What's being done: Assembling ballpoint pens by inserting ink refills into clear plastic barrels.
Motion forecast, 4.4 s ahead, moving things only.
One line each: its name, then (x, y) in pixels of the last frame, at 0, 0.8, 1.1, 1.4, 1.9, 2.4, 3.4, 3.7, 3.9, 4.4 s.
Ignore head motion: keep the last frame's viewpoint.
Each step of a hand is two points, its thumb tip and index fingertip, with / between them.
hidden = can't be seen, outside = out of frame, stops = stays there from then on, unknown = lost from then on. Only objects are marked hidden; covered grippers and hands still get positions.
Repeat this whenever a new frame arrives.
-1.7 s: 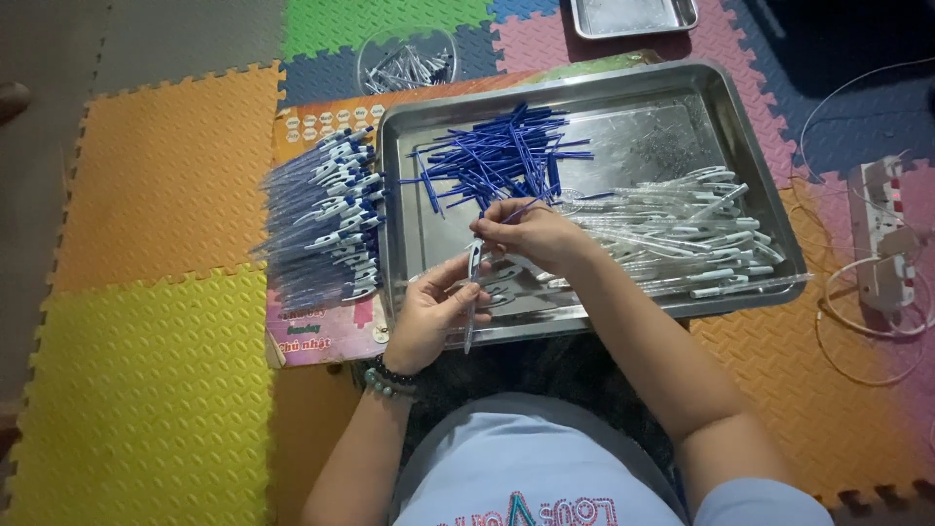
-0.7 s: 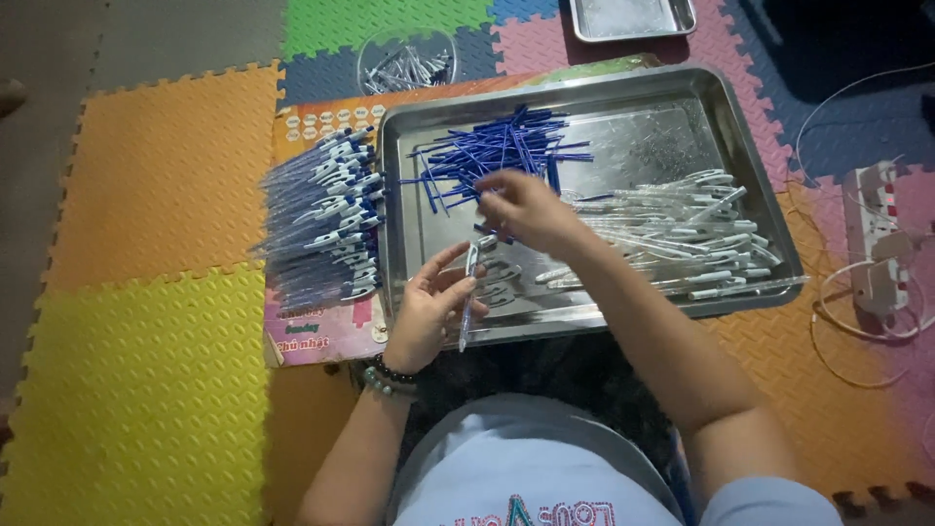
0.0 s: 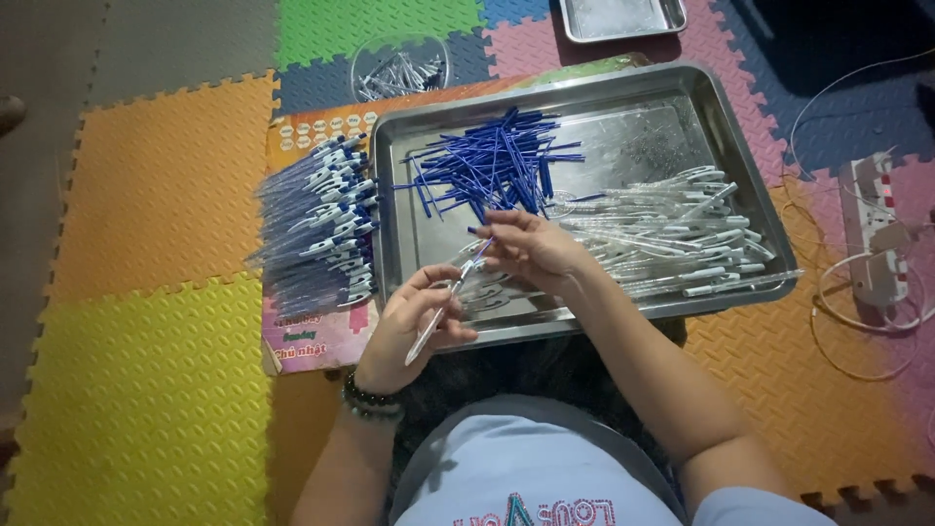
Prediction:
clear pen barrel with white clip: (440, 310) (434, 310) (431, 299) (428, 281) (406, 261) (420, 283) (459, 309) hidden hidden hidden
thin blue ink refill: (481, 254) (489, 245) (482, 254) (478, 260) (480, 259) (557, 205) hidden hidden hidden hidden
thin blue ink refill: hidden hidden hidden hidden hidden hidden hidden hidden (501, 221) (549, 213)
left hand: (445, 285)/(455, 269) (443, 285)/(455, 271) (448, 277)/(452, 275) (440, 263)/(457, 272) (411, 256)/(434, 257) (432, 265)/(434, 249) (481, 304)/(485, 264) (346, 304)/(352, 290) (350, 306)/(349, 292) (351, 287)/(352, 268)
right hand: (494, 229)/(487, 215) (501, 230)/(491, 233) (485, 243)/(482, 250) (478, 250)/(475, 257) (480, 253)/(477, 256) (552, 197)/(554, 183) (503, 226)/(509, 216) (489, 217)/(492, 208) (480, 230)/(488, 224) (504, 233)/(507, 226)

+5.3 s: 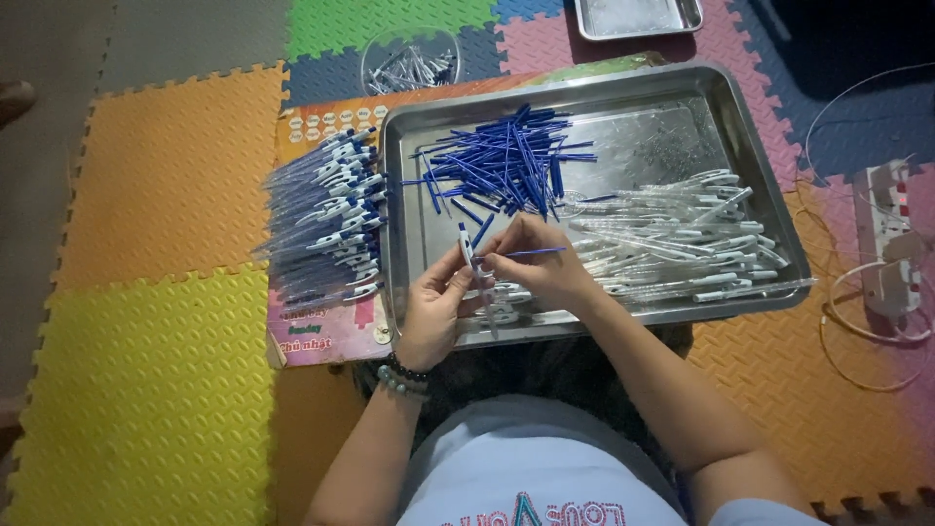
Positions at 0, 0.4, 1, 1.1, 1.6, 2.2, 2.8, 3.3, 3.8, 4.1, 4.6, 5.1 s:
thin blue ink refill: (523, 253) (524, 261) (523, 264) (519, 266) (511, 252) (508, 234) (506, 244) (512, 245) (516, 253) stops

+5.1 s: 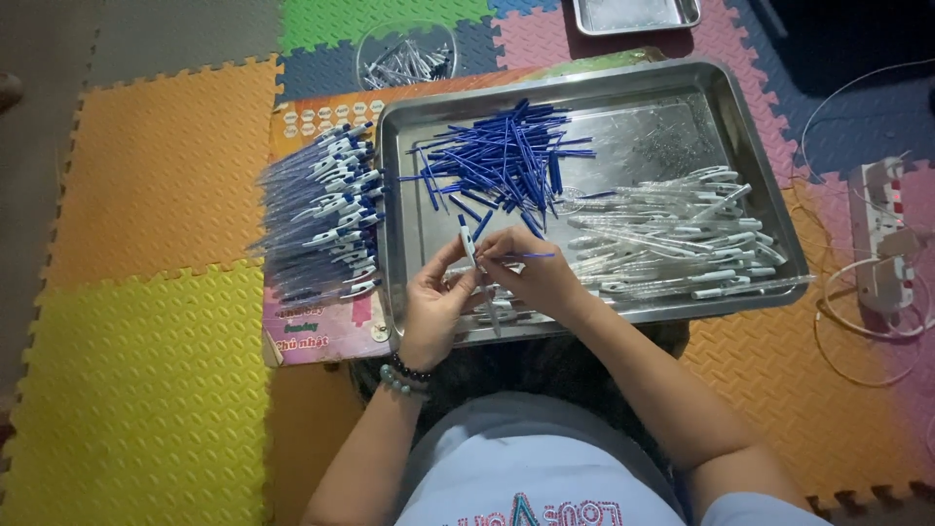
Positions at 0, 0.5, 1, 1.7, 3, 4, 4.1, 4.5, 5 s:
clear pen barrel with white clip: (478, 276) (484, 287) (490, 295) (484, 295) (480, 295) (468, 269) (468, 269) (468, 269) hidden
clear pen barrel with white clip: hidden hidden hidden hidden hidden hidden hidden (327, 306) (415, 280)
thin blue ink refill: (517, 256) (537, 220) (564, 207) (531, 194) (665, 100) hidden hidden hidden hidden
blue pen plunger: (462, 221) (491, 226) (510, 225) hidden hidden hidden hidden hidden hidden
left hand: (475, 273)/(466, 239) (482, 282)/(480, 249) (490, 290)/(493, 254) (482, 281)/(484, 245) (488, 290)/(488, 253) (419, 293)/(426, 266) (362, 291)/(372, 267) (351, 306)/(354, 292) (419, 268)/(418, 246)
right hand: (483, 265)/(491, 256) (502, 228)/(497, 221) (515, 209)/(507, 215) (498, 199)/(496, 208) (625, 85)/(629, 96) (496, 158)/(487, 129) (508, 174)/(498, 157) (518, 208)/(520, 196) (462, 241)/(461, 233)

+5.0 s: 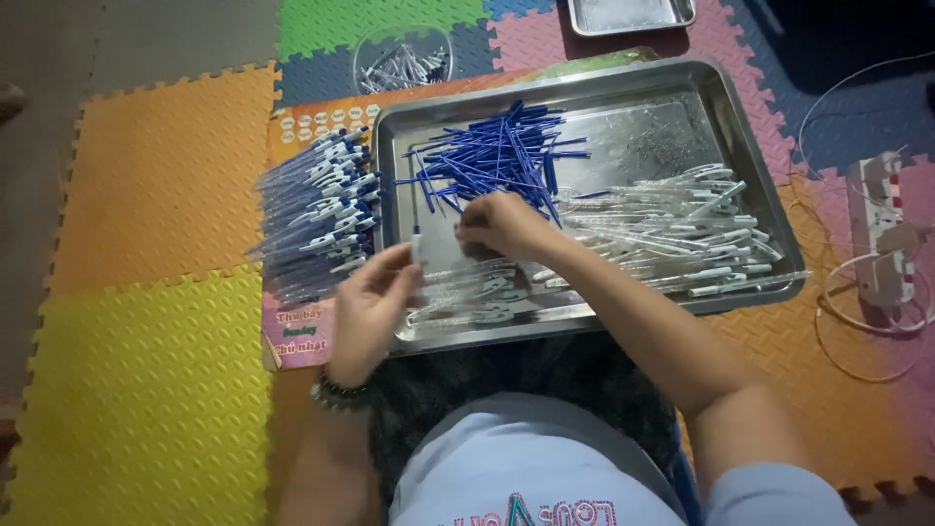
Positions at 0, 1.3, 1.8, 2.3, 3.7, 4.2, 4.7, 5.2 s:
clear pen barrel with white clip: (415, 281) (471, 279) (472, 280) (473, 280) (476, 286) (480, 292) stops
thin blue ink refill: (489, 219) (518, 260) (518, 265) (516, 265) (528, 235) (520, 212) (543, 188) (533, 177)
blue pen plunger: (416, 229) (455, 223) (456, 224) (458, 225) (470, 225) (486, 230) (493, 219) hidden
left hand: (419, 269)/(417, 247) (469, 273)/(460, 242) (470, 275)/(460, 244) (474, 278)/(461, 245) (472, 279)/(467, 247) (476, 290)/(478, 257) (479, 289)/(483, 253) (470, 279)/(475, 252)
right hand: (461, 241)/(460, 234) (474, 267)/(482, 260) (472, 268)/(479, 261) (474, 270)/(482, 265) (503, 234)/(493, 229) (479, 221)/(486, 231) (502, 188)/(487, 188) (488, 191)/(490, 191)

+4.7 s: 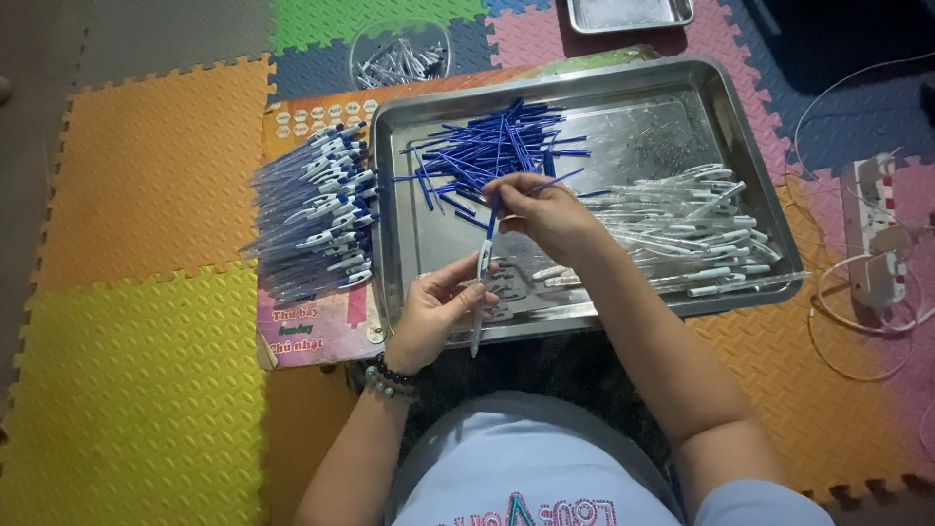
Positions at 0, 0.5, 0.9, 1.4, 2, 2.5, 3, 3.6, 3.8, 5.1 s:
clear pen barrel with white clip: (479, 298) (475, 293) (456, 287) (445, 294) (442, 297) (419, 282) (412, 276) (418, 265) (410, 257) (396, 216)
thin blue ink refill: (542, 187) (532, 176) (513, 221) (531, 207) (530, 206) (530, 204) (533, 203) (535, 202) (543, 198) (571, 182)
thin blue ink refill: hidden hidden (460, 269) (473, 244) (474, 238) (477, 236) (478, 233) (482, 228) (485, 219) hidden
left hand: (478, 289)/(482, 253) (469, 278)/(473, 251) (451, 264)/(458, 251) (447, 265)/(453, 259) (444, 267)/(451, 259) (430, 260)/(438, 260) (422, 259)/(433, 257) (421, 256)/(437, 248) (435, 258)/(442, 240) (424, 224)/(413, 225)
right hand: (501, 187)/(486, 187) (487, 190)/(489, 190) (474, 231)/(468, 246) (496, 198)/(490, 208) (489, 204)/(488, 216) (493, 201)/(488, 215) (499, 196)/(492, 208) (503, 194)/(496, 207) (506, 189)/(498, 202) (543, 158)/(534, 161)

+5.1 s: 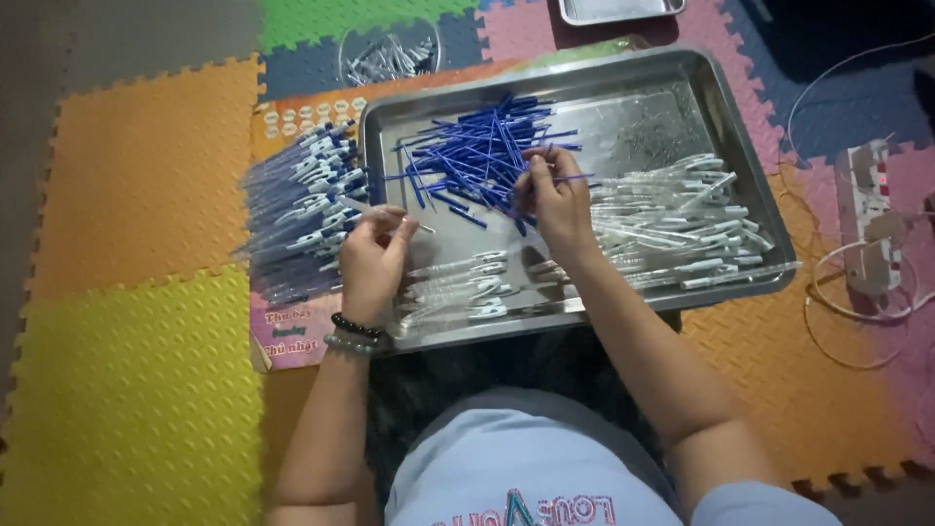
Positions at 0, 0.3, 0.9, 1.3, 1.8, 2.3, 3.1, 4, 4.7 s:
clear pen barrel with white clip: (389, 216) (397, 224) (424, 202) (446, 201) (456, 267) (445, 252) (445, 252) hidden hidden
clear pen barrel with white clip: hidden hidden hidden hidden hidden hidden (325, 311) (469, 273) (470, 266)
thin blue ink refill: (564, 178) (595, 158) (648, 122) hidden hidden hidden hidden hidden hidden
thin blue ink refill: hidden hidden hidden hidden hidden hidden (502, 215) (516, 234) (514, 234)
left hand: (417, 223)/(406, 225) (412, 227)/(400, 215) (430, 196)/(435, 205) (458, 209)/(467, 194) (427, 280)/(473, 263) (335, 280)/(352, 258) (341, 306)/(344, 294) (462, 264)/(467, 239) (467, 255)/(471, 232)
right hand: (535, 155)/(527, 158) (486, 207)/(488, 211) (644, 131)/(645, 122) (683, 111)/(674, 83) (510, 134)/(510, 147) (522, 209)/(546, 187) (485, 227)/(493, 222) (473, 255)/(472, 239) (472, 252)/(481, 241)

